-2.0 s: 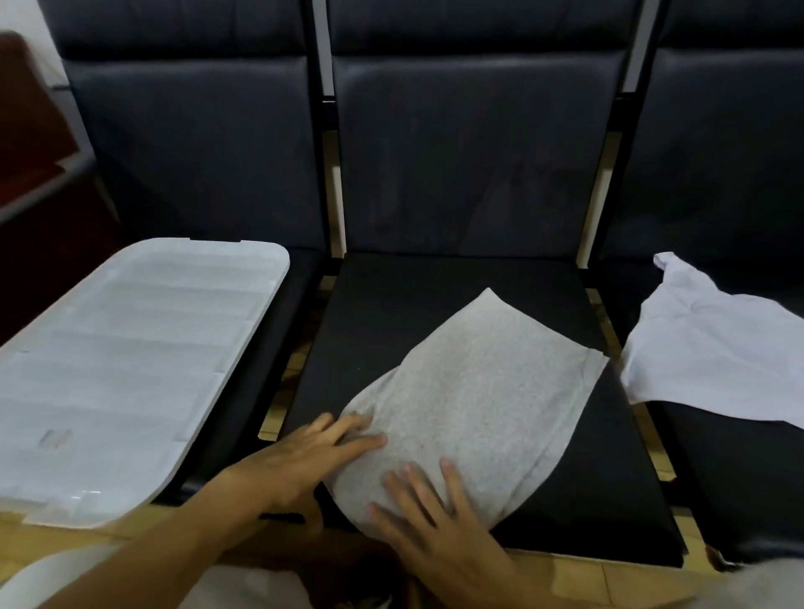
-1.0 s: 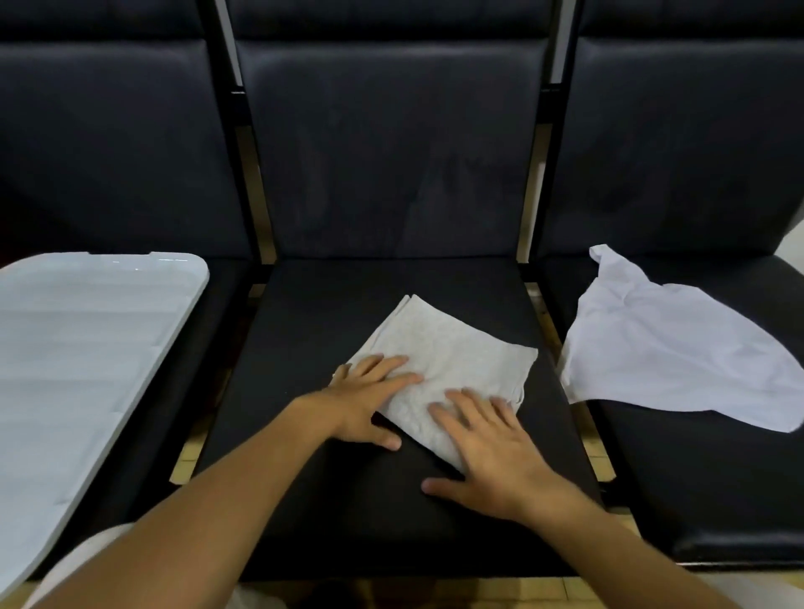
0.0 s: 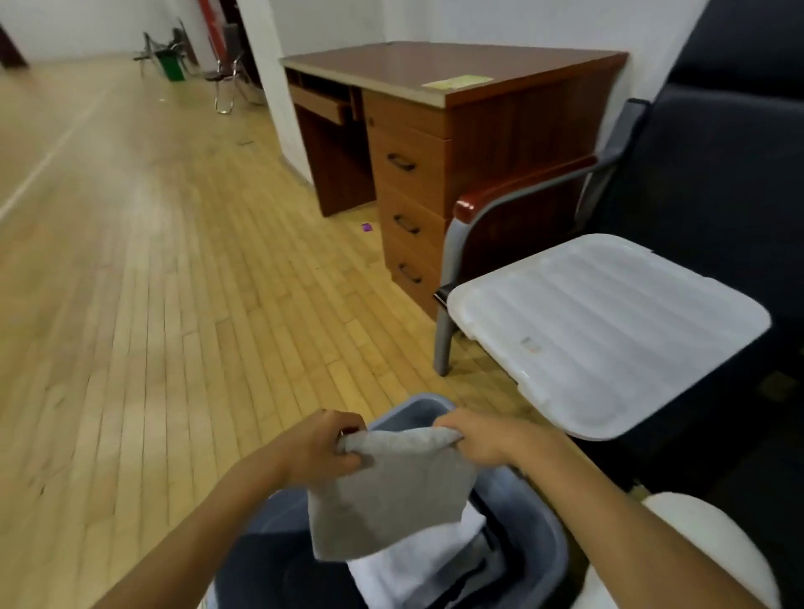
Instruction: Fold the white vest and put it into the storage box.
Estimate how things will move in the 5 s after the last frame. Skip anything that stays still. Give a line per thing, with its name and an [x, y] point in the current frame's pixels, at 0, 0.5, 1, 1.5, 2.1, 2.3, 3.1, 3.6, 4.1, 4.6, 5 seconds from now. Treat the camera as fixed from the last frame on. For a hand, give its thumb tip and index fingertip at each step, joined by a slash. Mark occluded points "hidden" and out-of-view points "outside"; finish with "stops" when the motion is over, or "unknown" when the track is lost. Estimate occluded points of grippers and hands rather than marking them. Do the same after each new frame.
gray vest: [392, 487] [425, 490] [425, 490] hidden hidden hidden hidden hidden hidden hidden hidden
left hand: [365, 461]/[359, 457] [388, 544]/[400, 482] [796, 460]/[801, 478] outside outside outside outside outside outside outside outside
right hand: [454, 443]/[450, 450] [479, 499]/[449, 465] outside/[778, 434] outside unknown

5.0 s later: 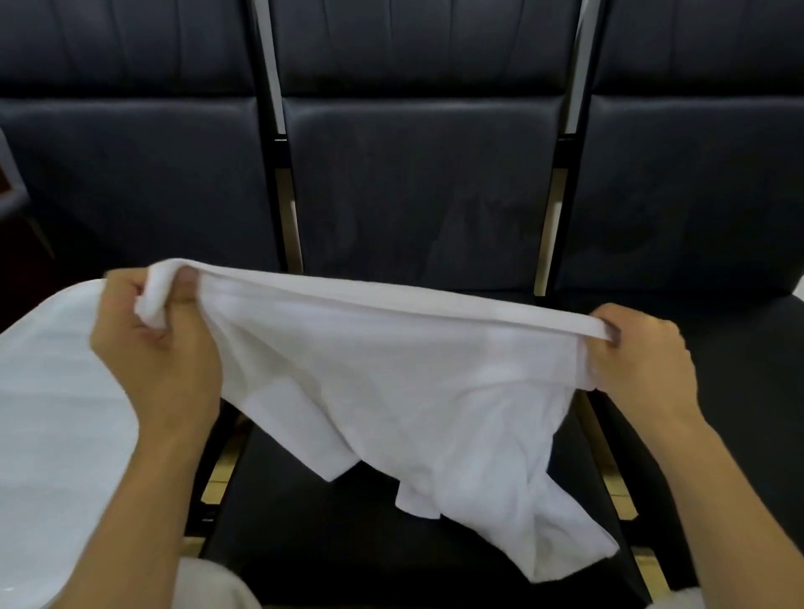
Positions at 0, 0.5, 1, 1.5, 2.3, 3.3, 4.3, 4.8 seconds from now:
white vest: [421, 396] [430, 484] [413, 309] [425, 421] [446, 457] [377, 472] [392, 478] [390, 362]
left hand: [170, 265]/[180, 290] [239, 431]/[239, 420] [21, 228]/[79, 237] [272, 335]/[289, 341] [396, 437]/[395, 356] [216, 394]/[217, 406] [180, 361]/[202, 363] [64, 240]/[117, 217]
right hand: [599, 327]/[588, 329] [622, 472]/[631, 488] outside [632, 387]/[613, 347] [405, 429]/[420, 429] [501, 483]/[468, 486] [580, 369]/[560, 378] [622, 237]/[620, 212]

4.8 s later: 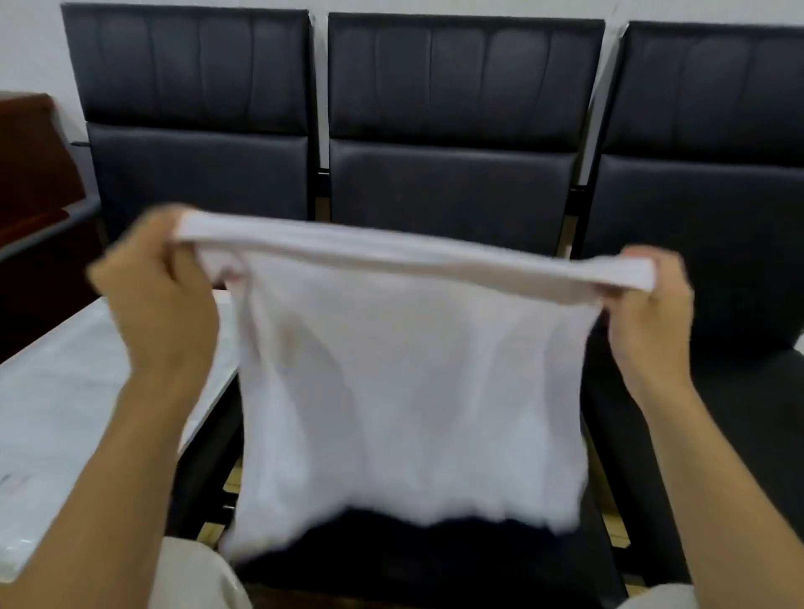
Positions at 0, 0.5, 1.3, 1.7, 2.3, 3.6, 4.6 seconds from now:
white vest: [408, 370] [434, 366] [402, 398] [428, 372] [512, 405] [419, 414] [443, 343]
left hand: [179, 245]/[217, 231] [215, 416]/[231, 392] [519, 472]/[519, 439] [578, 374]/[564, 353] [632, 380]/[621, 397] [459, 347]/[495, 335] [307, 260]/[305, 247]
right hand: [615, 277]/[613, 256] [540, 467]/[525, 465] [580, 383]/[580, 395] [595, 382]/[608, 369] [627, 376]/[640, 357] [485, 460]/[503, 432] [636, 311]/[625, 281]

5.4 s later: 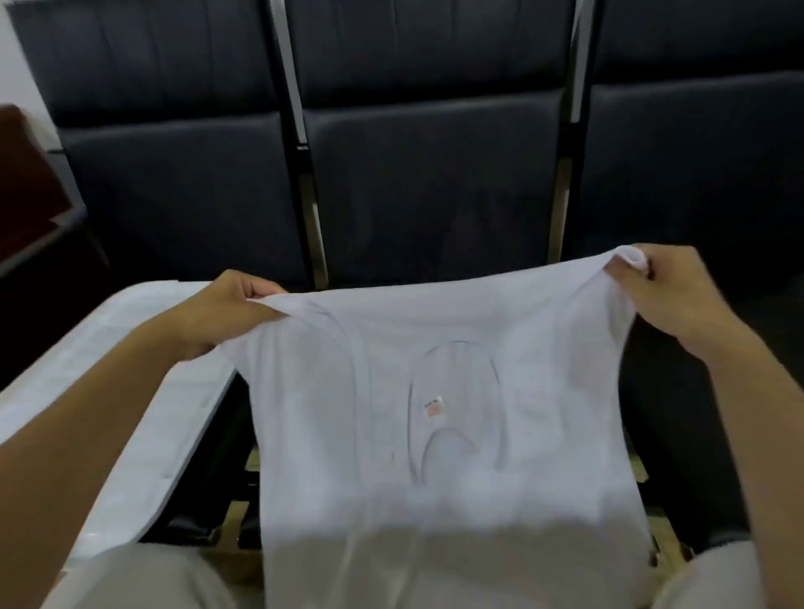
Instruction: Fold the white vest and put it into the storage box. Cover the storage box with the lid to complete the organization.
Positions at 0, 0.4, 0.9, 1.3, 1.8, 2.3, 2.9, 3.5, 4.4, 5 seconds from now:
white vest: [440, 433] [444, 388] [432, 366] [434, 364] [447, 378] [430, 441] [433, 472] [421, 313] [303, 438] outside
left hand: [293, 319]/[302, 321] [301, 230]/[317, 228] [316, 428]/[336, 374] [365, 386]/[353, 373] [390, 443]/[391, 461] [379, 534]/[376, 508] [377, 527]/[392, 473] [344, 364]/[364, 339] [210, 461]/[209, 456] outside
right hand: [608, 258]/[597, 273] [597, 223]/[583, 216] [590, 413]/[546, 378] [529, 383]/[518, 364] [408, 506]/[382, 425] [417, 510]/[440, 498] [443, 488]/[442, 464] [481, 350]/[460, 318] [362, 404]/[365, 406] outside

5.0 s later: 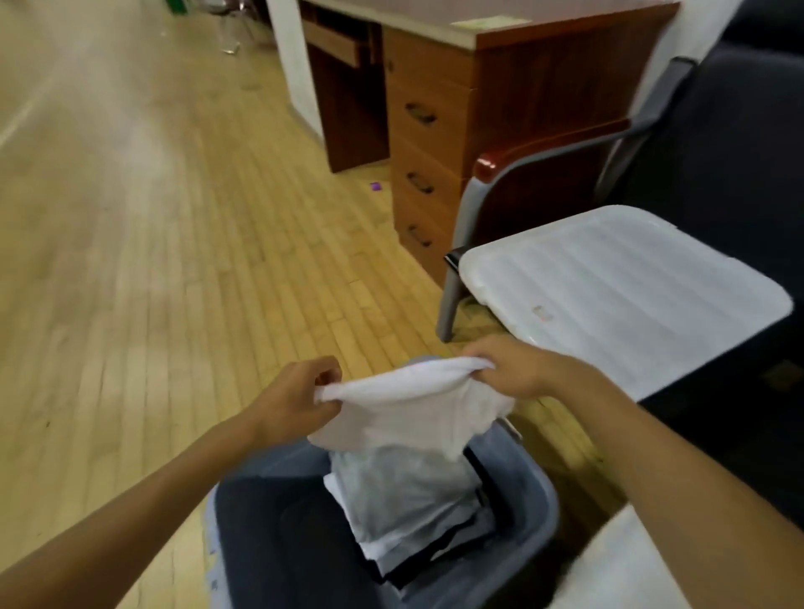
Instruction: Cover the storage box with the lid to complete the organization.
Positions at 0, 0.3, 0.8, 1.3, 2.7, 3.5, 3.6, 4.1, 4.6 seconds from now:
white vest: [412, 404] [384, 422] [391, 482] [391, 482] hidden hidden hidden hidden hidden
white plastic box lid: [622, 295] [622, 295] [622, 295] [468, 321] [387, 502] [387, 510] [388, 509] [390, 508] [388, 518]
left hand: [334, 403]/[333, 398] [314, 441]/[314, 437] [335, 489]/[340, 473] [360, 390]/[341, 328] [218, 541]/[214, 564] [234, 565]/[234, 577] [236, 555]/[242, 563] [240, 548]/[239, 569] [231, 559]/[211, 578]
right hand: [473, 368]/[470, 384] [446, 387]/[431, 401] [556, 383]/[560, 342] [434, 454]/[420, 418] [500, 441]/[503, 438] [476, 419]/[498, 418] [477, 415]/[495, 412] [475, 423]/[492, 421] [496, 423]/[493, 405]

